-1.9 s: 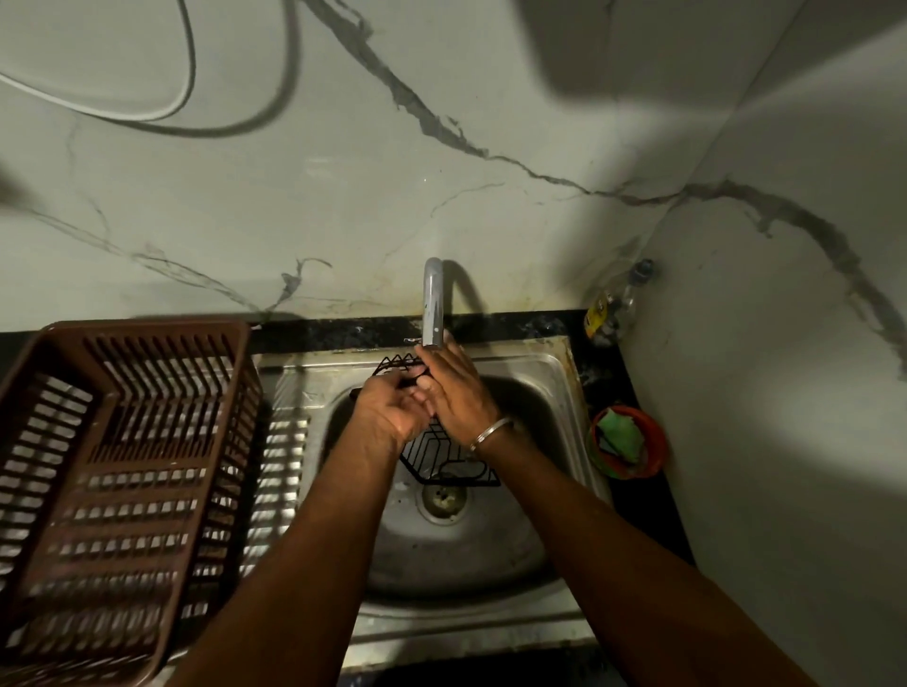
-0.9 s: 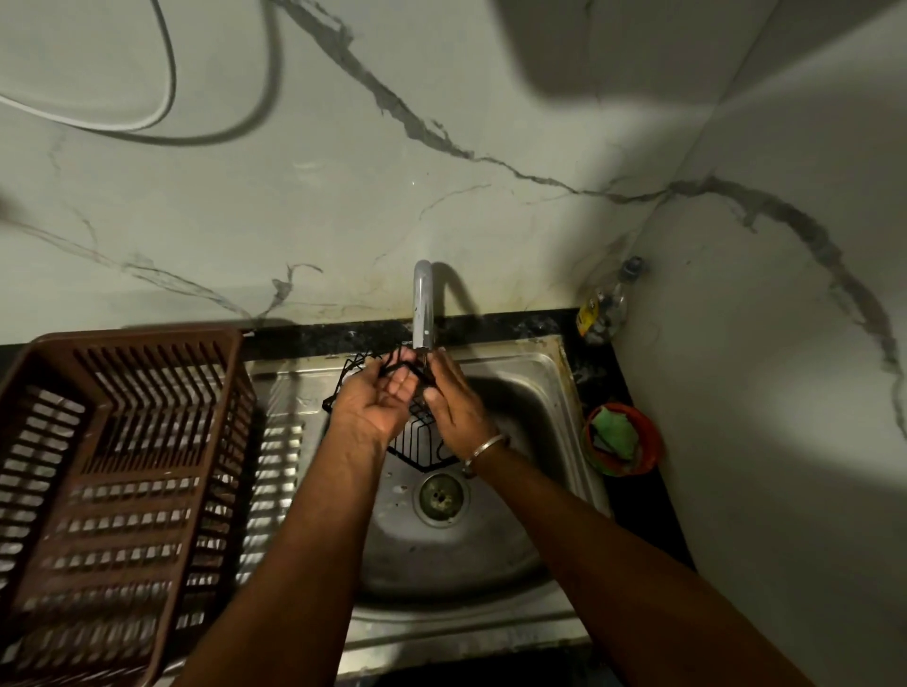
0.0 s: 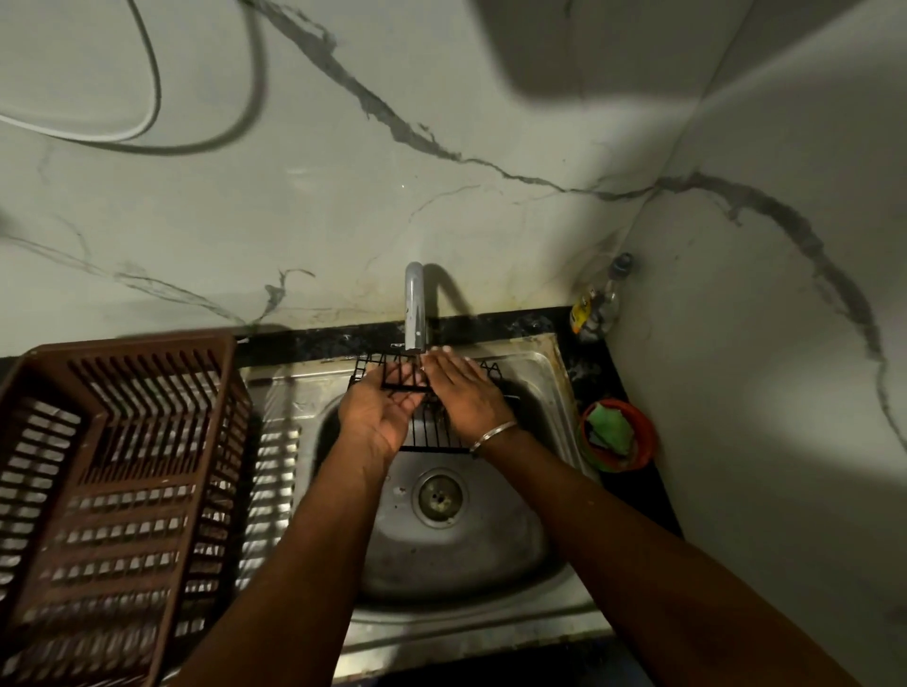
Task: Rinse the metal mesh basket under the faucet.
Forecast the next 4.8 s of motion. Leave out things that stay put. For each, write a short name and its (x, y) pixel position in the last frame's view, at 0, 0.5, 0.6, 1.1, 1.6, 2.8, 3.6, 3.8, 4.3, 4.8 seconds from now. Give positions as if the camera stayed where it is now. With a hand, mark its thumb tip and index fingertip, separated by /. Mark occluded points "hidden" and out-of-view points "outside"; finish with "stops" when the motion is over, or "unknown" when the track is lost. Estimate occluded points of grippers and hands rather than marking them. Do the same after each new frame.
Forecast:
black wire mesh basket: (422, 407) (412, 401) (411, 404) (378, 420) (378, 422) (418, 428) (439, 433) (434, 444) (422, 453) (429, 457)
left hand: (385, 369)/(402, 366) (359, 378)/(373, 374) (356, 387)/(370, 380) (385, 383)/(406, 375) (377, 391)/(394, 381) (391, 368)/(420, 369) (384, 371)/(413, 370) (398, 378)/(410, 381) (397, 384)/(398, 357) (384, 374)/(387, 374)
right hand: (453, 390)/(432, 349) (412, 392)/(396, 358) (424, 390)/(402, 357) (408, 400)/(402, 373) (432, 377)/(423, 330) (408, 387)/(396, 358) (421, 391)/(404, 356) (421, 394)/(401, 380) (415, 374)/(404, 372) (426, 375)/(414, 363)

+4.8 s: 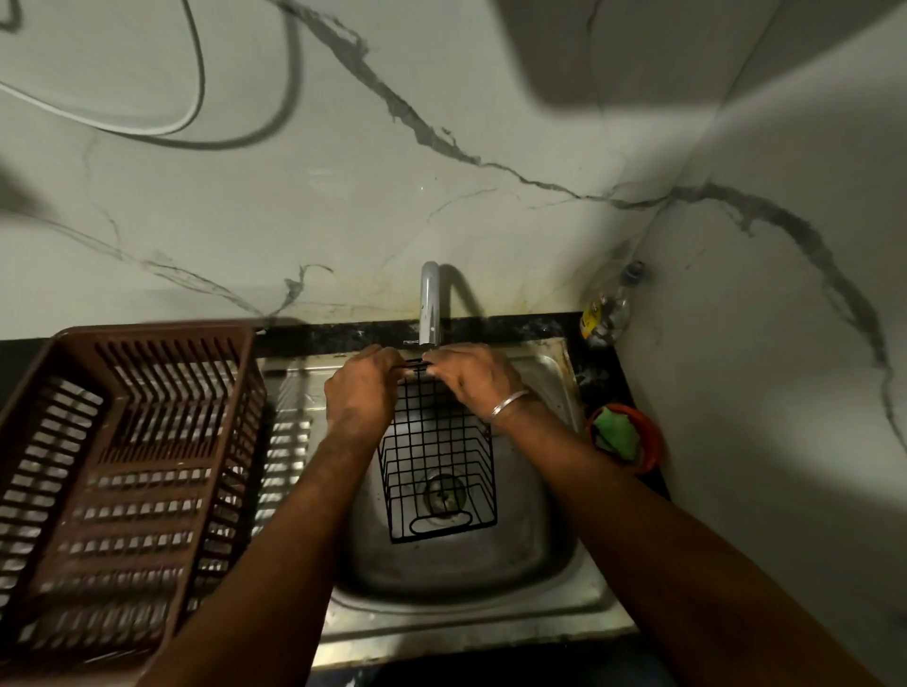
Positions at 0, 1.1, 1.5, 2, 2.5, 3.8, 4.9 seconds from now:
black wire mesh basket: (437, 450) (445, 451) (470, 451) (451, 448) (436, 437) (397, 415) (449, 408)
left hand: (396, 368)/(399, 368) (396, 378)/(394, 380) (411, 381)/(400, 401) (385, 390)/(376, 413) (366, 386)/(358, 413) (310, 390)/(303, 400) (367, 381)/(378, 397)
right hand: (437, 370)/(426, 359) (430, 357)/(434, 358) (426, 353)/(431, 368) (424, 380)/(420, 371) (421, 374)/(419, 379) (456, 374)/(450, 374) (432, 395)/(437, 381)

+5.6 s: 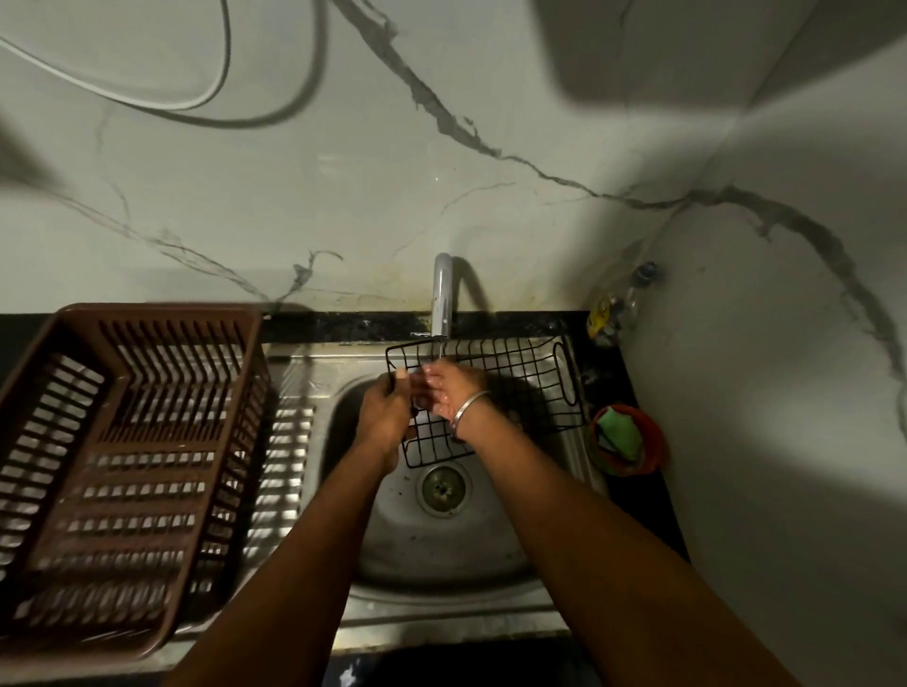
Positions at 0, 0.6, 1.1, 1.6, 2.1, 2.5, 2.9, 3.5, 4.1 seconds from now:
black wire mesh basket: (485, 398) (480, 399) (469, 400) (449, 397) (430, 397) (422, 397) stops
left hand: (402, 369)/(420, 377) (401, 359)/(412, 374) (387, 362)/(398, 372) (370, 359)/(384, 375) (352, 364)/(368, 381) (345, 363)/(356, 372) (344, 361)/(354, 376) (339, 360)/(347, 371) (346, 359)/(358, 372)
right hand: (432, 369)/(424, 375) (426, 374)/(423, 381) (440, 382)/(433, 394) (427, 370)/(415, 393) (440, 371)/(426, 387) (442, 370)/(430, 388) (435, 397)/(428, 415) (442, 384)/(441, 398) (441, 367)/(429, 374)

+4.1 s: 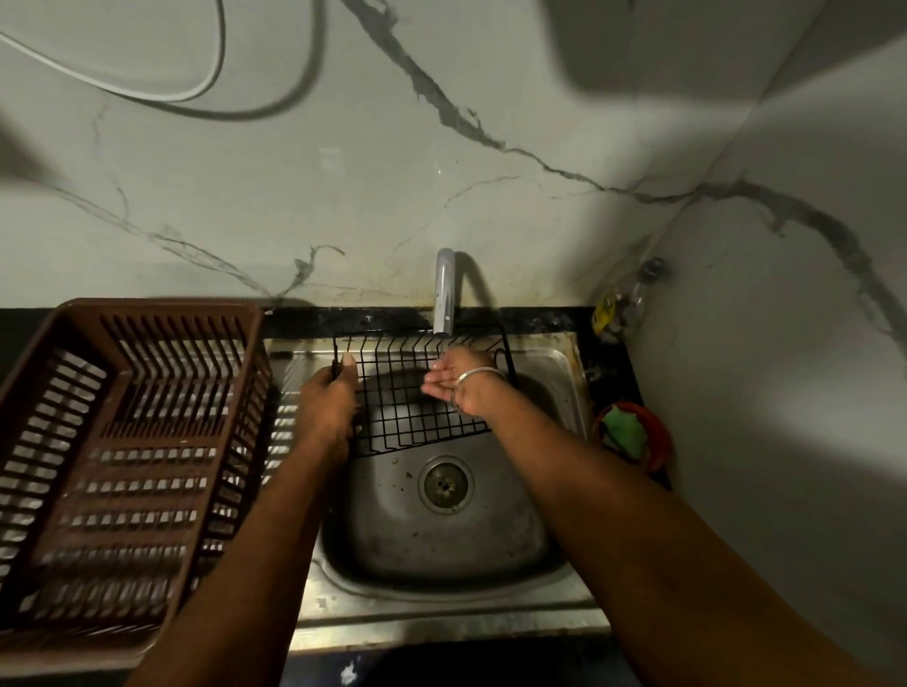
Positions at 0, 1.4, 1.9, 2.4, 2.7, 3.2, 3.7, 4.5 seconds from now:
black wire mesh basket: (422, 392) (447, 396) (438, 401) (430, 404) (419, 410) (413, 416) (401, 425) (436, 427)
left hand: (346, 355)/(359, 369) (369, 363)/(393, 380) (363, 372)/(382, 388) (359, 382)/(376, 391) (345, 390)/(362, 394) (338, 413)/(359, 418) (358, 458)/(356, 453) (421, 419)/(388, 361)
right hand: (443, 363)/(431, 371) (437, 370)/(422, 384) (470, 364)/(453, 372) (461, 364)/(449, 367) (436, 364)/(423, 376) (458, 373)/(443, 369) (461, 340)/(436, 348) (441, 358)/(423, 366)

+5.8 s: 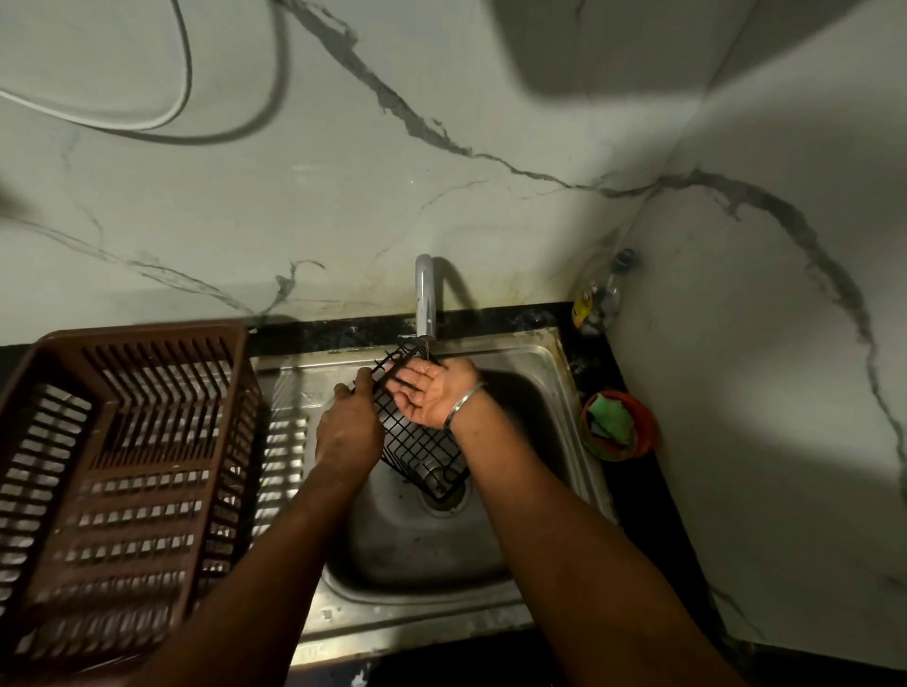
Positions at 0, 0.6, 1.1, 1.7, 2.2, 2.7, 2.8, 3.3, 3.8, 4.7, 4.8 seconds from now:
black wire mesh basket: (418, 422) (454, 416) (460, 422) (439, 409) (421, 403) (420, 393) (423, 394) (437, 420) (437, 405) (434, 400) (434, 398)
left hand: (364, 420)/(364, 371) (377, 401)/(370, 397) (383, 405)/(375, 442) (361, 398)/(359, 426) (342, 404)/(342, 427) (341, 397)/(343, 411) (345, 399)/(347, 414) (375, 431)/(363, 411) (390, 383)/(378, 388) (391, 397)/(378, 395) (390, 396)/(372, 389)
right hand: (442, 358)/(402, 366) (415, 370)/(404, 375) (422, 408)/(411, 402) (448, 397)/(432, 388) (448, 383)/(436, 381) (434, 383)/(421, 389) (445, 381)/(430, 388) (464, 368)/(454, 367) (458, 378)/(452, 370) (486, 414)/(516, 405) (503, 391)/(549, 369)

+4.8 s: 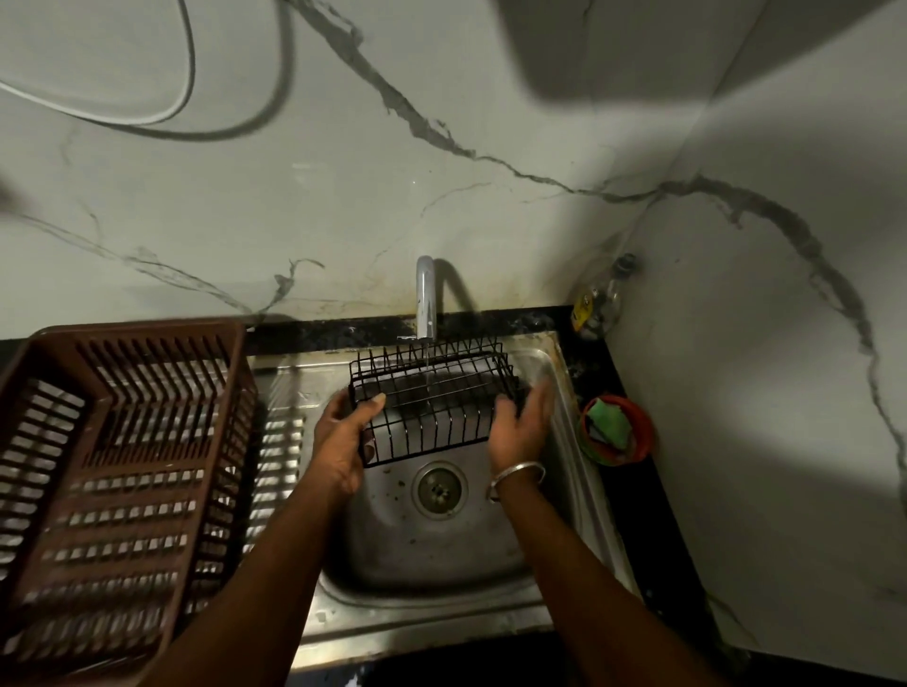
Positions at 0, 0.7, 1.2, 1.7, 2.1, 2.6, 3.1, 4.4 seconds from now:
black wire mesh basket: (432, 401) (431, 403) (435, 407) (415, 432) (412, 432) (418, 421) (413, 421) (442, 471)
left hand: (389, 398)/(370, 391) (389, 401)/(364, 381) (396, 407)/(374, 378) (376, 433)/(353, 399) (371, 439)/(355, 407) (372, 427)/(356, 398) (349, 425)/(332, 402) (362, 465)/(343, 435)
right hand: (502, 394)/(549, 373) (406, 386)/(423, 346) (436, 364)/(456, 333) (422, 331)/(418, 330) (431, 338)/(418, 338) (455, 337)/(449, 331) (482, 378)/(485, 370) (527, 431)/(528, 409)

